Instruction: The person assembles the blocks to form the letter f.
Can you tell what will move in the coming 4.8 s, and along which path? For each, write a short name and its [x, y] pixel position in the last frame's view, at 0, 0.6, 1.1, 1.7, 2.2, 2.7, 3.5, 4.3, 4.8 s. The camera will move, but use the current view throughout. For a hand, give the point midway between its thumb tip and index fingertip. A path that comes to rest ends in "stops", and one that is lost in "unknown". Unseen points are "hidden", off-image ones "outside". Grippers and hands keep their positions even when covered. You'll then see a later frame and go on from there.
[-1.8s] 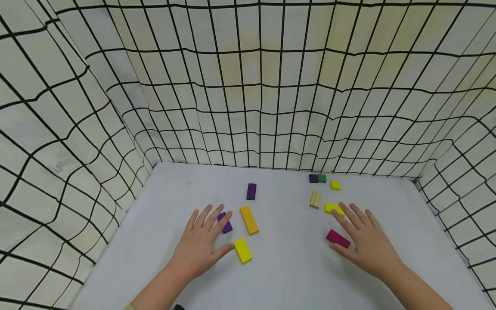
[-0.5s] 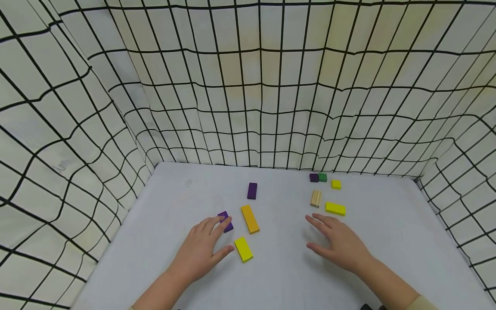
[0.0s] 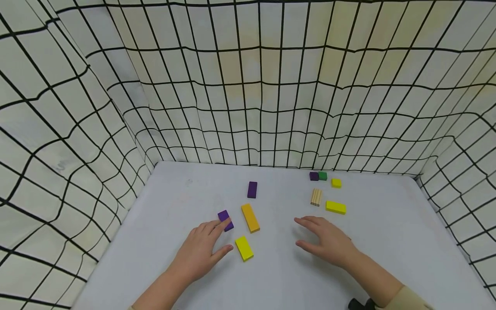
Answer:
left hand: [223, 233] [225, 238] [225, 239] [227, 242] [231, 244] [235, 247] [235, 248] [235, 247] [243, 246]
right hand: [285, 231] [271, 235] [261, 239] [251, 242] [243, 246] [240, 245] [238, 245] [238, 243] [246, 240]

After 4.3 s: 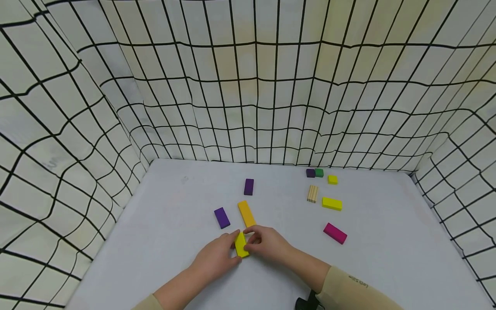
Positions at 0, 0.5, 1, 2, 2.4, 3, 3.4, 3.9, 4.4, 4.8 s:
yellow rectangular block: [242, 245] [250, 243] [268, 249] [285, 255] stops
left hand: [231, 245] [240, 243] [258, 248] [274, 253] [274, 255] stops
right hand: [234, 240] [242, 237] [260, 244] [277, 250] [276, 249] [277, 250] [276, 251] [276, 251] [278, 248] [284, 241]

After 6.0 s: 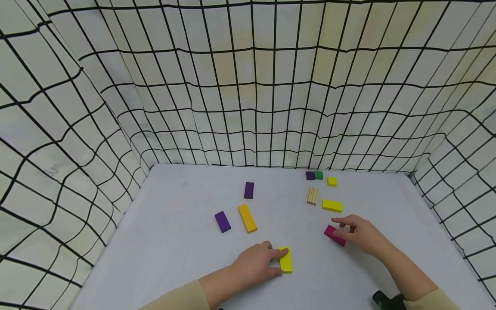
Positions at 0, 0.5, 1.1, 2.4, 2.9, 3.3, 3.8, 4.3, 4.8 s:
magenta rectangular block: [336, 235] [335, 235] [334, 235] [338, 236] [337, 234] [326, 232] [301, 233] [284, 235] [284, 237]
right hand: [321, 227] [321, 229] [318, 230] [323, 230] [323, 226] [312, 224] [291, 226] [275, 227] [275, 231]

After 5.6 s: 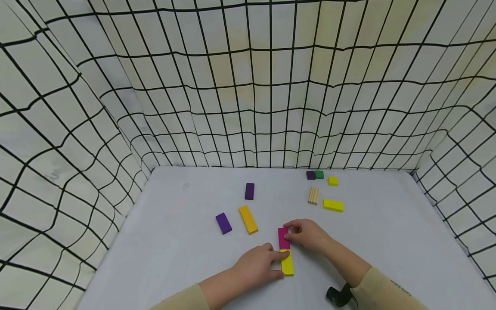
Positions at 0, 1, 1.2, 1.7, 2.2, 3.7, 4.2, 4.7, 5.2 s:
left hand: [277, 265] [277, 264] [276, 262] [275, 262] [275, 263] [238, 219] [237, 212] [240, 214] [242, 216]
right hand: [274, 233] [274, 233] [275, 236] [276, 244] stops

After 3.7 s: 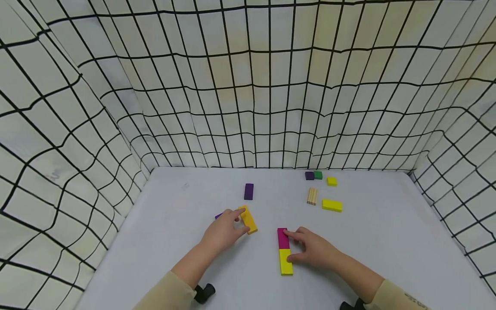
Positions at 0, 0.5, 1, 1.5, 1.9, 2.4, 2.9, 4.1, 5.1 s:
long orange block: [248, 220] [248, 220] [249, 219] [249, 219] [250, 218] [251, 217] [255, 215] [280, 212] [282, 214]
left hand: [238, 219] [236, 212] [239, 214] [241, 216] [242, 215] [244, 214] [247, 208] [269, 204] [272, 208]

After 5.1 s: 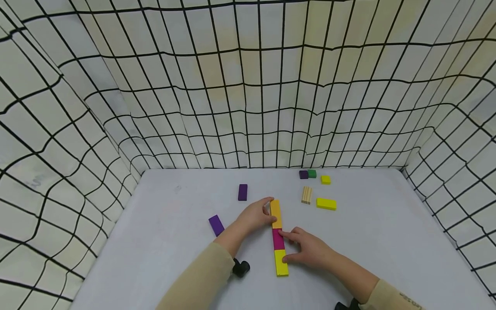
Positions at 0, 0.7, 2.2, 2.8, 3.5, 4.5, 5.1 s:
left hand: [266, 208] [265, 209] [265, 208] [251, 205] [215, 208] [213, 221] [215, 225]

